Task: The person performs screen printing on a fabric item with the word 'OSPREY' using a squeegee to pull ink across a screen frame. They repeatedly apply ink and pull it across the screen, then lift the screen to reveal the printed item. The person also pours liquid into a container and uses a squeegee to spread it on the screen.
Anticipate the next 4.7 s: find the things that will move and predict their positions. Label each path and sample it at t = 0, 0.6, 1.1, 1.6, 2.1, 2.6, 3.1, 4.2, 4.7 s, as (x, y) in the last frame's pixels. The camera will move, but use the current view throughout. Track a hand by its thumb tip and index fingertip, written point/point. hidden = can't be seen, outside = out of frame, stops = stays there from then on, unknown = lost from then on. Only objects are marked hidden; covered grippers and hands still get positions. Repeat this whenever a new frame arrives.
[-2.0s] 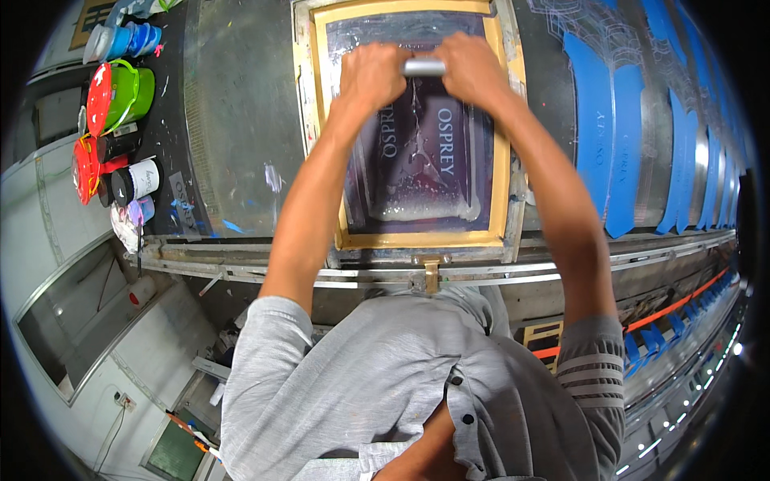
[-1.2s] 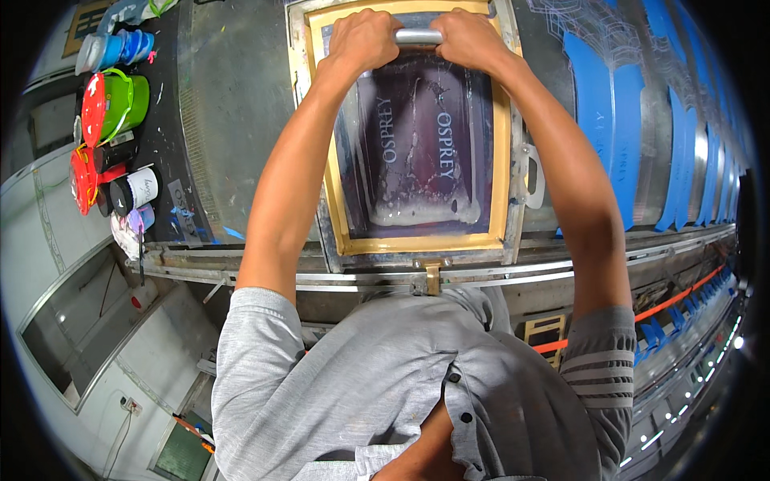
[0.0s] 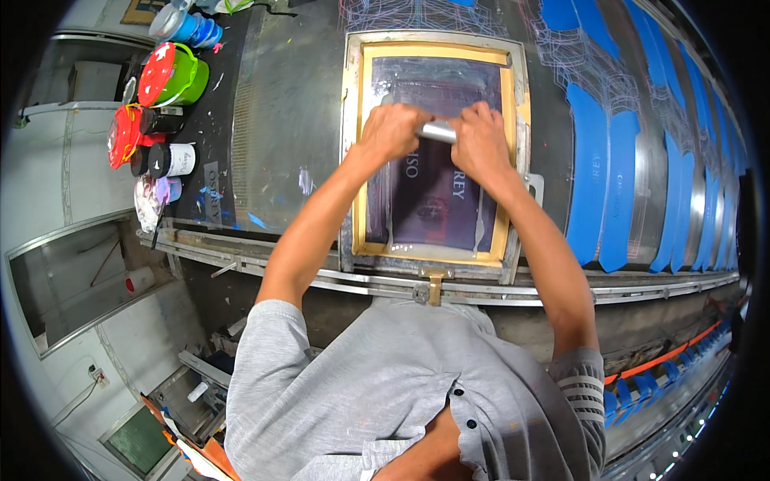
metal squeegee with orange blade: (437, 131) (431, 76) (364, 104) (431, 122) (421, 266) (464, 185) (434, 185) (420, 269) (249, 232)
OSPREY screen printing frame: (434, 159) (434, 159) (434, 159) (434, 159) (434, 159) (434, 159) (434, 159) (439, 158) (273, 216)
left hand: (412, 128)/(432, 121) (400, 85)/(407, 76) (364, 130)/(353, 130) (407, 145)/(409, 137) (394, 272)/(412, 258) (451, 157)/(470, 166) (427, 163)/(442, 176) (390, 275)/(406, 261) (261, 260)/(246, 225)
right hand: (462, 137)/(456, 127) (483, 85)/(492, 71) (536, 168)/(533, 165) (538, 163)/(537, 158) (529, 157)/(528, 155) (528, 166)/(531, 166) (530, 162)/(531, 163) (530, 171)/(531, 171) (548, 201)/(542, 180)

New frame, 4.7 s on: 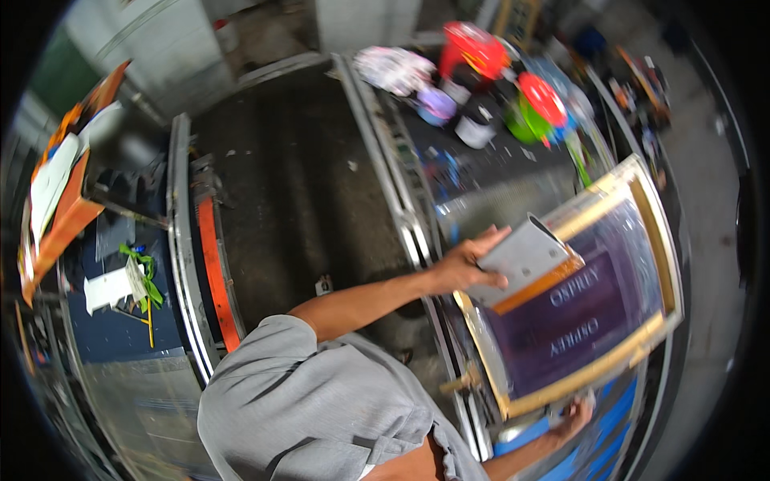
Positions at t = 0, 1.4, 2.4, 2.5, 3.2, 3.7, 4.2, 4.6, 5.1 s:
metal squeegee with orange blade: (525, 265) (163, 91) (82, 128) (73, 131) (46, 159) (43, 157) (32, 186) (25, 205) (22, 240)
OSPREY screen printing frame: (571, 295) (171, 59) (84, 126) (77, 126) (49, 151) (49, 142) (34, 176) (28, 197) (23, 240)
left hand: (505, 284)/(511, 251) (166, 88)/(168, 93) (84, 122)/(87, 130) (74, 126)/(76, 133) (47, 157)/(48, 160) (42, 157)/(45, 159) (32, 185)/(33, 186) (25, 205)/(26, 206) (21, 238)/(23, 240)
right hand: (581, 400)/(582, 391) (201, 21)/(197, 21) (100, 91)/(96, 94) (93, 94)/(90, 96) (57, 125)/(55, 126) (59, 120)/(59, 119) (39, 156)/(39, 156) (32, 177)/(31, 177) (21, 226)/(21, 227)

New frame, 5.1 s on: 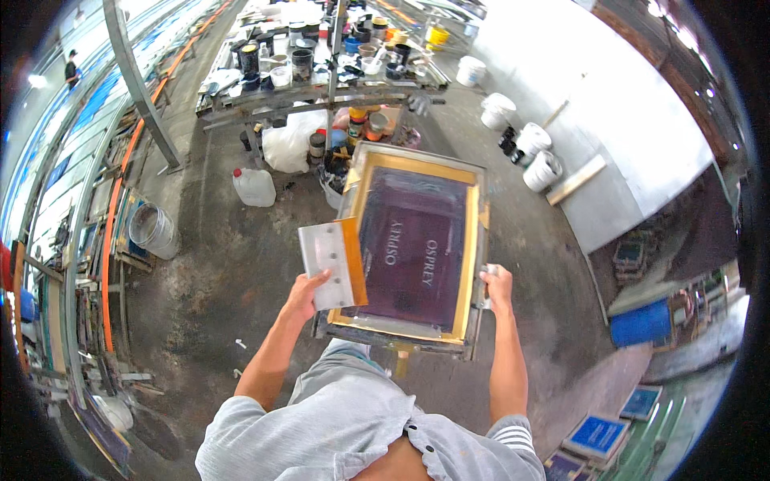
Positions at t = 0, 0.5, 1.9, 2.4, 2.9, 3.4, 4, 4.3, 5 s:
metal squeegee with orange blade: (333, 263) (351, 196) (373, 172) (383, 176) (385, 182) (383, 188) (383, 172) stops
OSPREY screen printing frame: (409, 248) (387, 168) (392, 136) stops
clear plastic cup: hidden (354, 71) (354, 71) (354, 71) (354, 71) (354, 71) (349, 79) (349, 80) (352, 91)
white stirring stick: hidden (360, 65) (360, 65) (360, 65) (360, 65) (360, 65) (354, 77) (356, 75) (365, 88)
left hand: (328, 272)/(333, 269) (351, 200)/(347, 206) (379, 175)/(372, 184) (390, 176)/(379, 188) (390, 181)/(382, 188) (380, 191)/(371, 199) (369, 77)/(351, 71) (369, 73)/(353, 69) (367, 82)/(355, 67)
right hand: (482, 274)/(483, 268) (431, 161)/(432, 159) (425, 126)/(424, 126) (454, 138)/(454, 140) (457, 139)/(457, 142) (452, 115)/(450, 119) (366, 51)/(365, 53) (369, 55)/(366, 55) (389, 67)/(389, 68)

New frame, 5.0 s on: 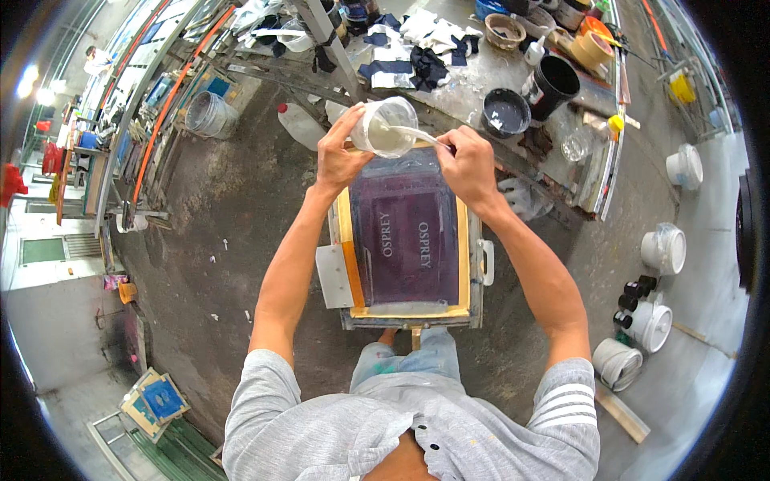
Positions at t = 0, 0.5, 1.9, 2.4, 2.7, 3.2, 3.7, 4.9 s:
clear plastic cup: (386, 127) (399, 146) (393, 146) (365, 138) (364, 143) (365, 153) (358, 144) (344, 161)
white stirring stick: (415, 133) (439, 135) (425, 139) (383, 142) (379, 158) (400, 142) (399, 157) (405, 174)
left hand: (376, 148)/(364, 107) (382, 162)/(389, 121) (354, 146)/(390, 115) (329, 149)/(355, 112) (331, 155)/(356, 119) (346, 160)/(349, 133) (338, 157)/(343, 120) (340, 172)/(325, 153)
right hand: (443, 144)/(442, 144) (461, 152)/(464, 149) (438, 152)/(445, 151) (403, 161)/(407, 163) (401, 170)/(404, 171) (419, 149)/(422, 146) (423, 164)/(427, 162) (428, 192)/(431, 191)

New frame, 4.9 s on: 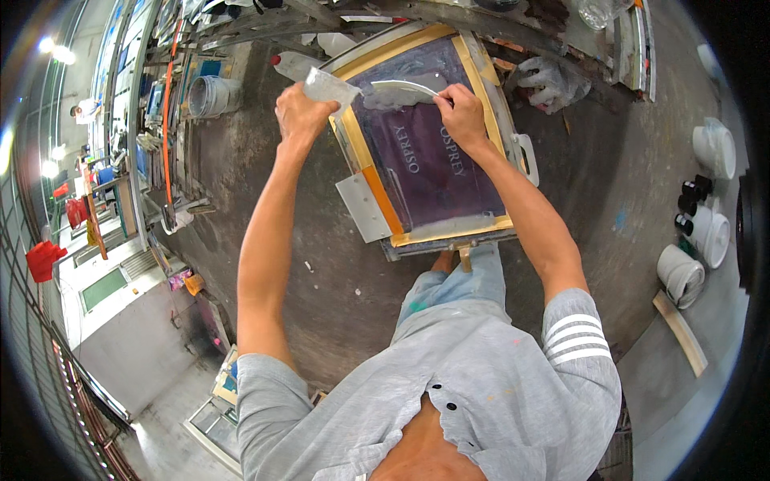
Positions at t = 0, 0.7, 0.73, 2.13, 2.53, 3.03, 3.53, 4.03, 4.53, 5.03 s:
metal squeegee with orange blade: (368, 204) (368, 204) (368, 204) (368, 204) (388, 202) (427, 203) (435, 201) (409, 213) (432, 218) (455, 202)
clear plastic cup: (330, 91) (384, 145) (384, 144) (361, 300) (350, 300) (347, 299) (360, 299) (398, 236) (377, 253) (362, 284)
white stirring stick: (405, 84) (445, 88) (450, 89) (349, 288) (337, 291) (334, 290) (348, 291) (384, 227) (363, 245) (350, 278)
left hand: (333, 103)/(313, 90) (362, 165)/(393, 151) (362, 169)/(393, 151) (340, 299)/(351, 275) (332, 303)/(342, 276) (328, 305)/(337, 278) (342, 307)/(351, 282) (372, 248)/(383, 226) (354, 265)/(362, 246) (348, 293)/(348, 277)
right hand: (437, 97)/(441, 95) (475, 99)/(479, 100) (477, 99)/(481, 100) (381, 190)/(362, 195) (396, 185)/(385, 184) (439, 189)/(435, 174) (440, 192)/(440, 179) (423, 177)/(419, 164) (466, 196)/(456, 184) (469, 184)/(462, 168)

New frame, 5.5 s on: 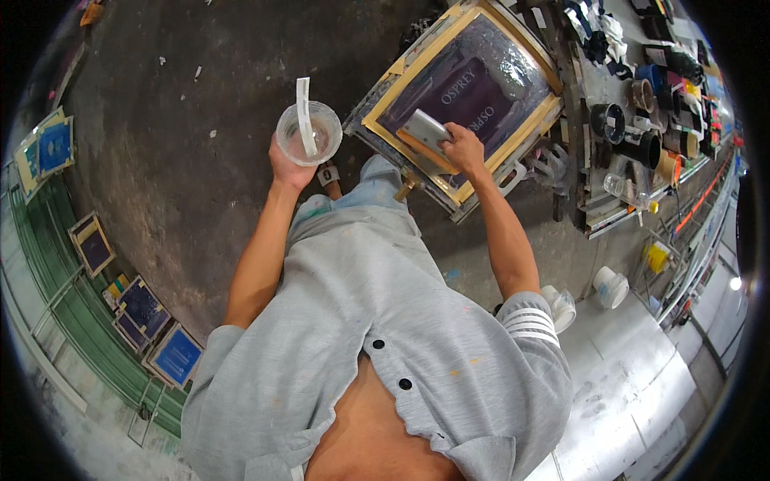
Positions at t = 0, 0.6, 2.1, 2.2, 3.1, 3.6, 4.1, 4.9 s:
metal squeegee with orange blade: (430, 141) (438, 150) (499, 191) (504, 197) (535, 178) (447, 127) (427, 131) (455, 148)
clear plastic cup: (308, 133) (313, 135) (431, 120) (437, 120) (458, 127) (325, 98) (311, 113) (286, 120)
white stirring stick: (304, 117) (311, 119) (433, 95) (437, 95) (454, 91) (314, 71) (298, 90) (276, 101)
left hand: (284, 128)/(304, 115) (284, 127)/(309, 116) (395, 98)/(426, 94) (398, 99)/(431, 95) (395, 95)/(458, 90) (284, 94)/(323, 71) (273, 107)/(305, 87) (252, 117)/(286, 94)
right hand: (441, 145)/(444, 131) (442, 144)/(444, 139) (498, 207)/(514, 184) (501, 205)/(522, 194) (522, 168)/(541, 177) (460, 130)/(467, 116) (436, 130)/(440, 116) (460, 145)/(461, 133)

